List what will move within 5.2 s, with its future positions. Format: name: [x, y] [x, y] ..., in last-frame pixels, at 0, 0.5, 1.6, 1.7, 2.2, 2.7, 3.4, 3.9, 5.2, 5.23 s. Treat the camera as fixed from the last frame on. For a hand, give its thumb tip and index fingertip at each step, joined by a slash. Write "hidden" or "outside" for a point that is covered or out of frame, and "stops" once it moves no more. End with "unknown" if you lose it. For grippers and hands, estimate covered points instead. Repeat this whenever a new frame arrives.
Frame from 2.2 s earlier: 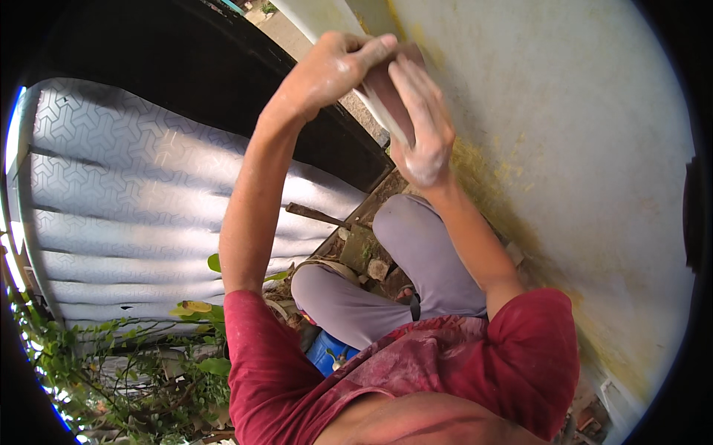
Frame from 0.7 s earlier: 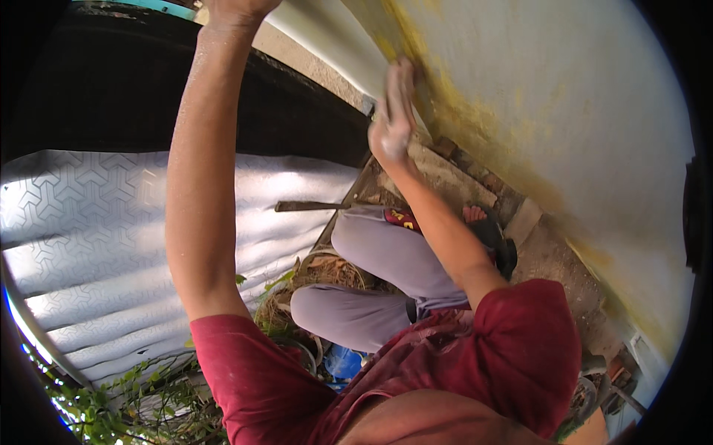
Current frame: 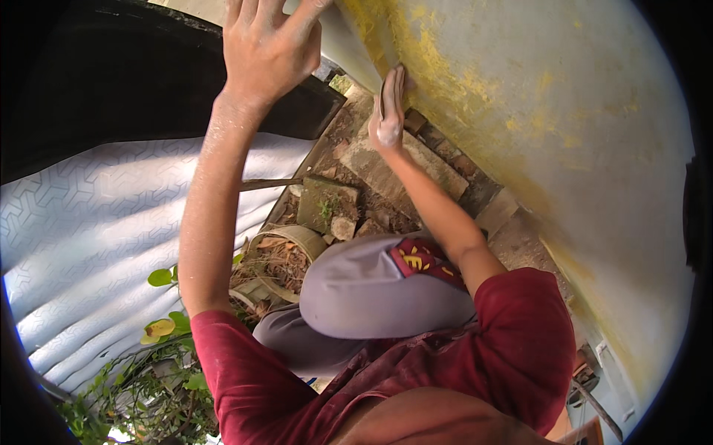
folded brown sandpaper: [387, 91] [389, 97] [399, 100] [400, 96] [398, 98] [396, 99] [404, 104] [396, 100] [389, 97] [384, 87]
left hand: [288, 7]/outside [361, 43]/[294, 10] [379, 86]/[375, 80] [383, 81]/[373, 69] [403, 90]/[391, 70] [339, 63]/[359, 72] [340, 56]/[362, 75] [337, 62]/[360, 77] [330, 64]/[352, 79] [329, 65]/[352, 80]
right hand: [374, 93]/[393, 69] [373, 108]/[391, 86] [390, 99]/[385, 94] [395, 97]/[387, 90] [382, 91]/[382, 89] [379, 105]/[387, 98] [388, 108]/[390, 97] [383, 107]/[382, 97] [366, 110]/[393, 73] [365, 111]/[394, 70]

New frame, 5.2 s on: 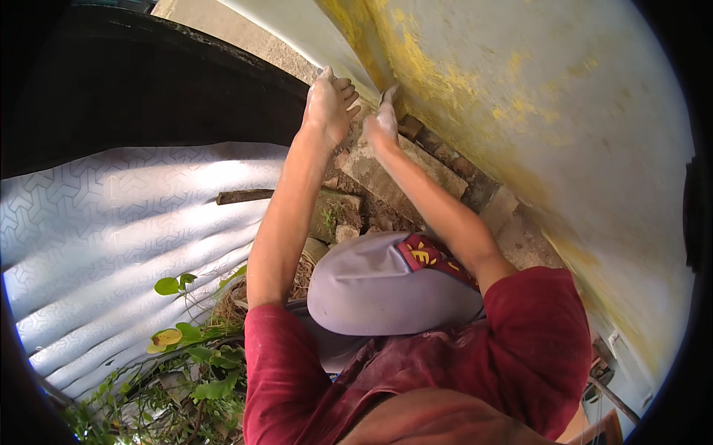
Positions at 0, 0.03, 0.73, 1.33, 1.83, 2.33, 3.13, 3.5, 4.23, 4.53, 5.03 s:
folded brown sandpaper: [384, 97] [379, 87] [364, 83] [350, 58] [371, 78] [342, 42] outside outside outside outside outside
left hand: [327, 67]/[349, 81] [326, 69]/[348, 82] [324, 60]/[338, 71] [316, 63]/[331, 73] [326, 56]/[332, 61] [330, 60]/[342, 61] [332, 57]/[339, 56] [344, 46]/[352, 49] [337, 47]/[325, 44] [324, 69]/[323, 64] [340, 63]/[316, 43]
right hand: [363, 110]/[388, 73] [363, 111]/[388, 70] [362, 110]/[386, 65] [351, 94]/[371, 41] [364, 102]/[382, 50] [340, 74]/[354, 4] outside outside [344, 0]/outside outside outside

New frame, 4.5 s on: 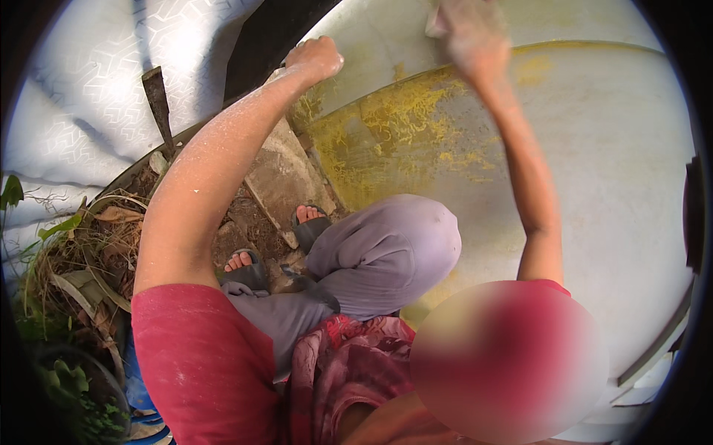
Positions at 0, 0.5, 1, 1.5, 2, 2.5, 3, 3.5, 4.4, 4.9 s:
folded brown sandpaper: [455, 18] outside [425, 8] [378, 25] [342, 42] [313, 58] [315, 39] [316, 21] [339, 64] [348, 14]
left hand: [334, 59]/[324, 54] [349, 67]/[346, 39] [344, 34]/[352, 16] [383, 10]/[391, 1] [362, 5]/outside [484, 62]/[470, 19] [369, 36]/[356, 16] [294, 57]/[299, 56] [300, 70]/[307, 61] [291, 87]/[296, 67]
right hand: [445, 30]/outside [451, 17]/outside [408, 19]/outside [369, 40]/[367, 16] [334, 58]/[335, 36] [318, 81]/[315, 60] [331, 57]/[330, 49] [308, 48]/[307, 37] [332, 71]/[326, 53] [327, 34]/[327, 17]

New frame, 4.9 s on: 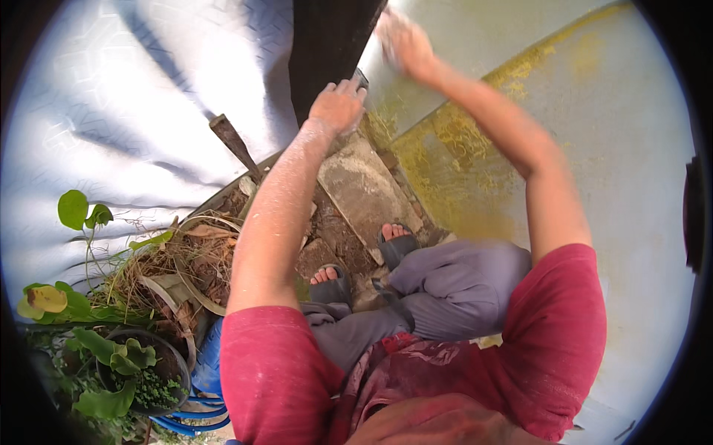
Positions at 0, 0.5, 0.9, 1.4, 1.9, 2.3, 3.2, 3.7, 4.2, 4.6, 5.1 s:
folded brown sandpaper: [390, 28] [367, 40] [385, 52] [376, 79] [432, 42] outside outside [613, 4] [646, 72] [671, 110] [603, 97]
left hand: [354, 111]/[355, 91] [347, 117]/[344, 96] [352, 120]/[347, 104] [346, 122]/[343, 116] [362, 110]/[364, 101] [380, 108]/[378, 96] [390, 106]/[393, 91] [425, 58]/[413, 30] [532, 26]/outside [492, 30]/outside [457, 13]/outside
right hand: [377, 52]/[372, 34] [366, 64]/[362, 46] [368, 72]/[365, 58] [377, 103]/[369, 86] [431, 49]/[420, 28] outside [482, 13]/outside unknown

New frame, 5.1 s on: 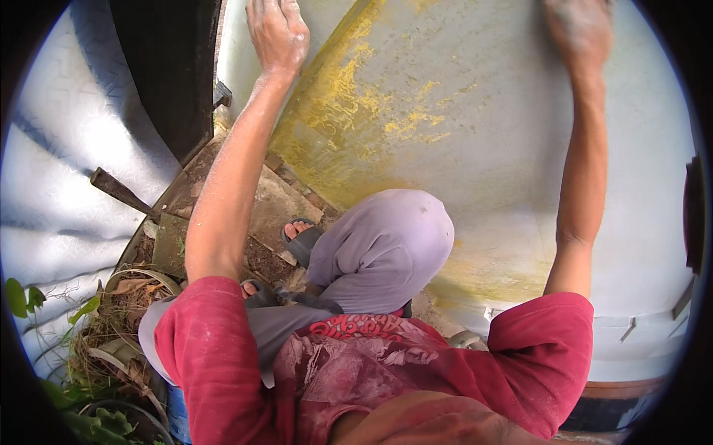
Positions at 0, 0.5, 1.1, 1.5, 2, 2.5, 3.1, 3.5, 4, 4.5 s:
folded brown sandpaper: [457, 23] [379, 50] [344, 65] [308, 157] [310, 141] [303, 128] [341, 180] [319, 165] [315, 103] [377, 144]
left hand: outside [267, 14]/outside [249, 32]/[230, 12] [277, 60]/[263, 36] [272, 73]/[259, 47] [291, 161]/[286, 148] [284, 178]/[284, 172] [289, 178]/[286, 177] [292, 188]/[293, 184] [323, 174]/[324, 171]
right hand: outside [383, 71]/[363, 41] [341, 92]/[325, 68] [318, 176]/[306, 162] [314, 163]/[304, 147] [312, 152]/[298, 131] [336, 188]/[323, 175] [320, 174]/[306, 162] [330, 141]/[311, 120] [385, 165]/[364, 143]

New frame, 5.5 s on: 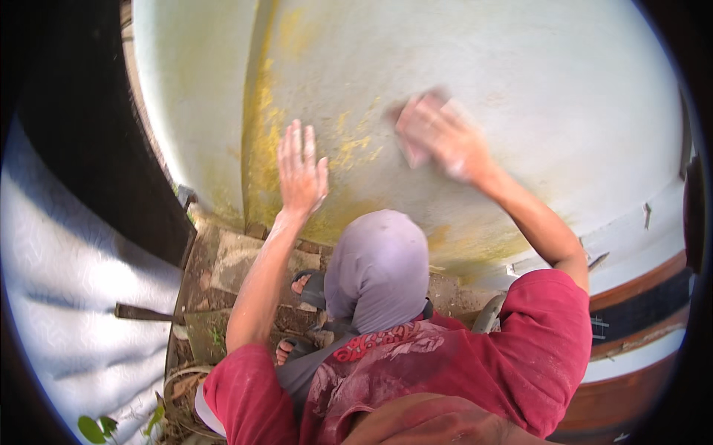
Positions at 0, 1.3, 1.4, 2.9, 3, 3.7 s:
folded brown sandpaper: [421, 126] outside hidden outside hidden [322, 87]
left hand: [321, 159]/[305, 127] [358, 129]/[333, 87] [355, 127]/[329, 85] [303, 124]/[277, 95] [305, 125]/[279, 96] [292, 131]/[266, 105]
right hand: [439, 128]/[418, 101] [451, 25]/outside outside outside outside [340, 82]/[301, 72]

